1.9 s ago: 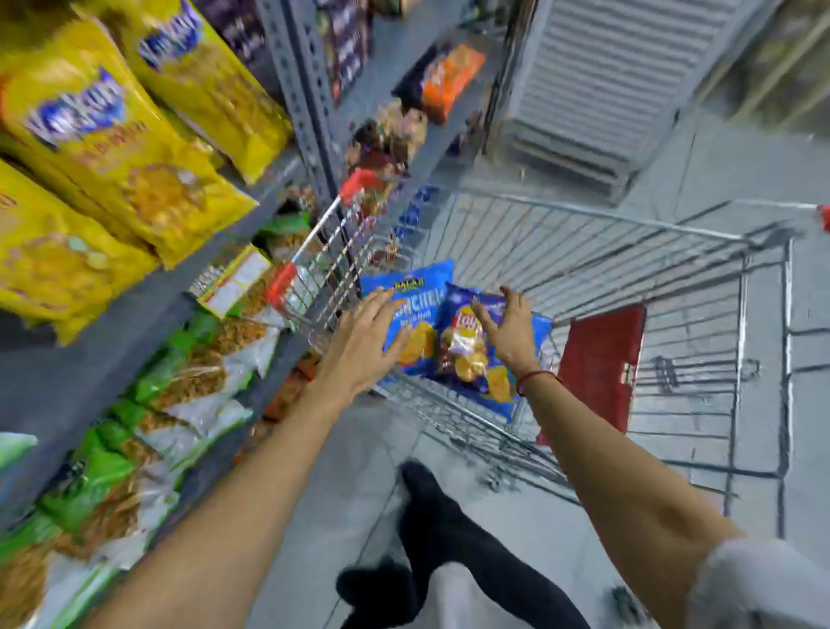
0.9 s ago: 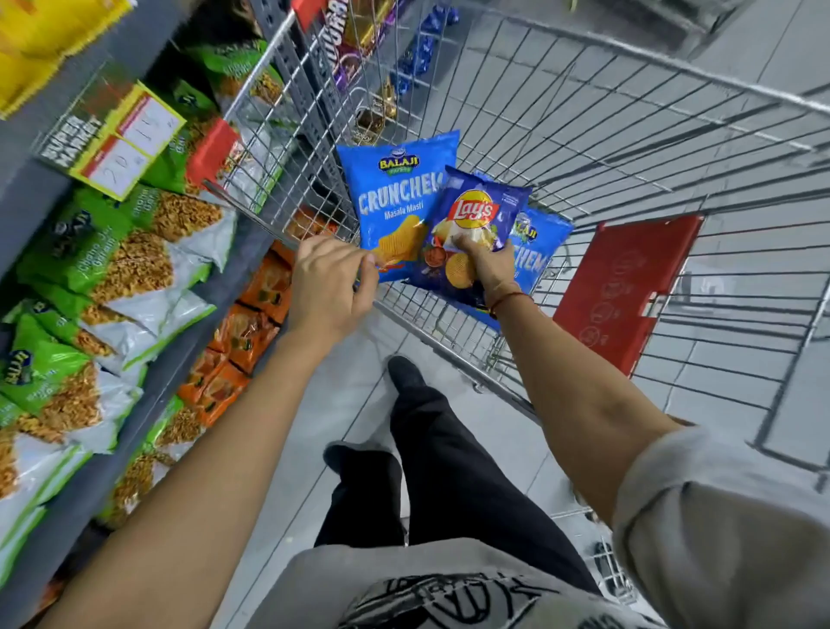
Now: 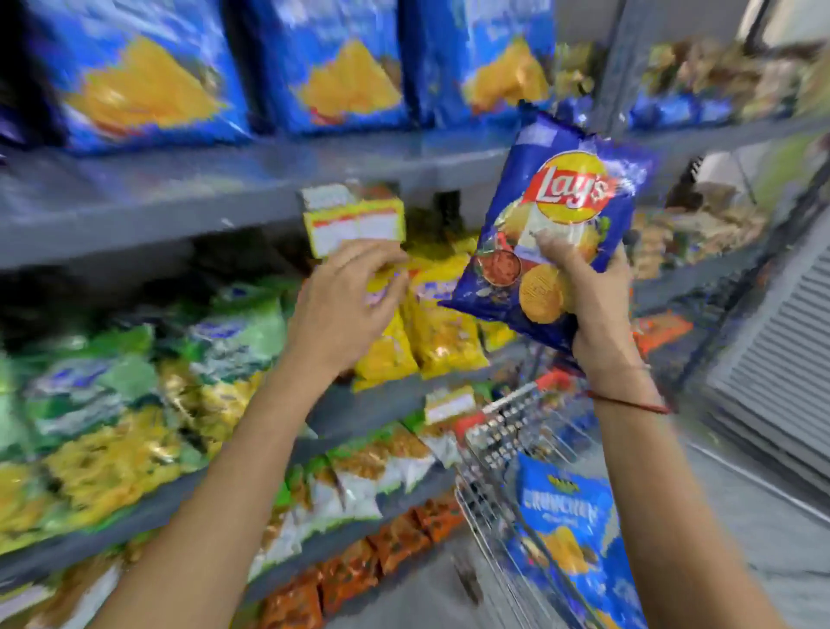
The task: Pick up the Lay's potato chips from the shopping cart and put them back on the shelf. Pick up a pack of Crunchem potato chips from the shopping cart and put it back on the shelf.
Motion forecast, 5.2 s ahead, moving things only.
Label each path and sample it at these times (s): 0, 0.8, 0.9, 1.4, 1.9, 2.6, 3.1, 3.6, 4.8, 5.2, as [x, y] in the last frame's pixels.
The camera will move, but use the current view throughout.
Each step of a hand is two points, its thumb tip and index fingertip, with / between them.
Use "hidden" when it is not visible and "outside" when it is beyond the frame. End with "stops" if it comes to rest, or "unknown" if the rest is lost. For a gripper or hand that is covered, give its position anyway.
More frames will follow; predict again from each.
dark blue Lay's chips bag: [555, 231] outside outside outside outside stops
blue Balaji Crunchem chips bag: [562, 525] [562, 525] [562, 525] [562, 525] [562, 525] [562, 525] [562, 511] [554, 520] [599, 216] [503, 17]
left hand: [401, 272]/[404, 260] outside outside outside [18, 135]/[32, 142] [544, 403]/[538, 400] [551, 479]/[536, 481] [550, 477]/[532, 499] [560, 259]/[529, 223] [451, 106]/[421, 47]
right hand: [536, 243]/[558, 226] outside outside outside [195, 65]/[225, 57] [598, 441]/[607, 447] [579, 519]/[602, 524] [563, 510]/[581, 518] [611, 222]/[624, 211] [521, 25]/outside

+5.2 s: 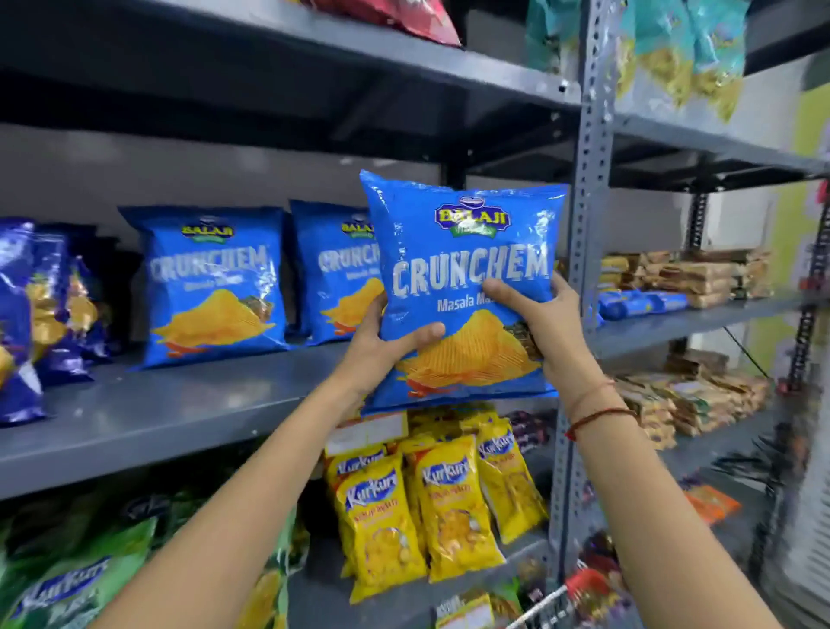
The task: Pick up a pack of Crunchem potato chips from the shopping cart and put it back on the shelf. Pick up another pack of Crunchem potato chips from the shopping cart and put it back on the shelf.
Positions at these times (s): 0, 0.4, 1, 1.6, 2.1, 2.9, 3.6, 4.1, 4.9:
blue Balaji Crunchem chips bag: [467, 292] [379, 267] [370, 290] [354, 277] stops
blue Balaji Crunchem chips bag: outside outside outside outside outside outside outside outside [456, 303]
left hand: [437, 337]/[414, 298] [363, 288]/[334, 264] [355, 296]/[302, 283] [504, 367]/[497, 346] outside outside outside outside [417, 370]/[405, 326]
right hand: [483, 291]/[500, 272] [390, 251]/[410, 239] [397, 280]/[425, 274] [545, 362]/[552, 364] outside outside outside outside [482, 311]/[490, 301]

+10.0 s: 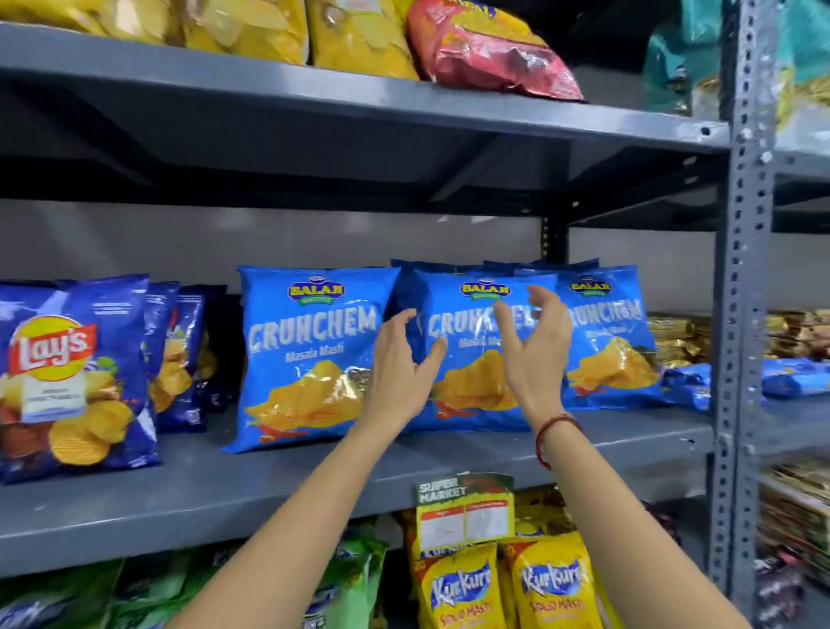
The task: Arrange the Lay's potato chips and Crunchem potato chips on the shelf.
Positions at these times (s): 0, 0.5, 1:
left hand: [443, 337]/[414, 308] [475, 366]/[428, 369] [473, 394]/[430, 351]
right hand: [498, 303]/[526, 291] [501, 368]/[515, 351] [499, 364]/[508, 343]

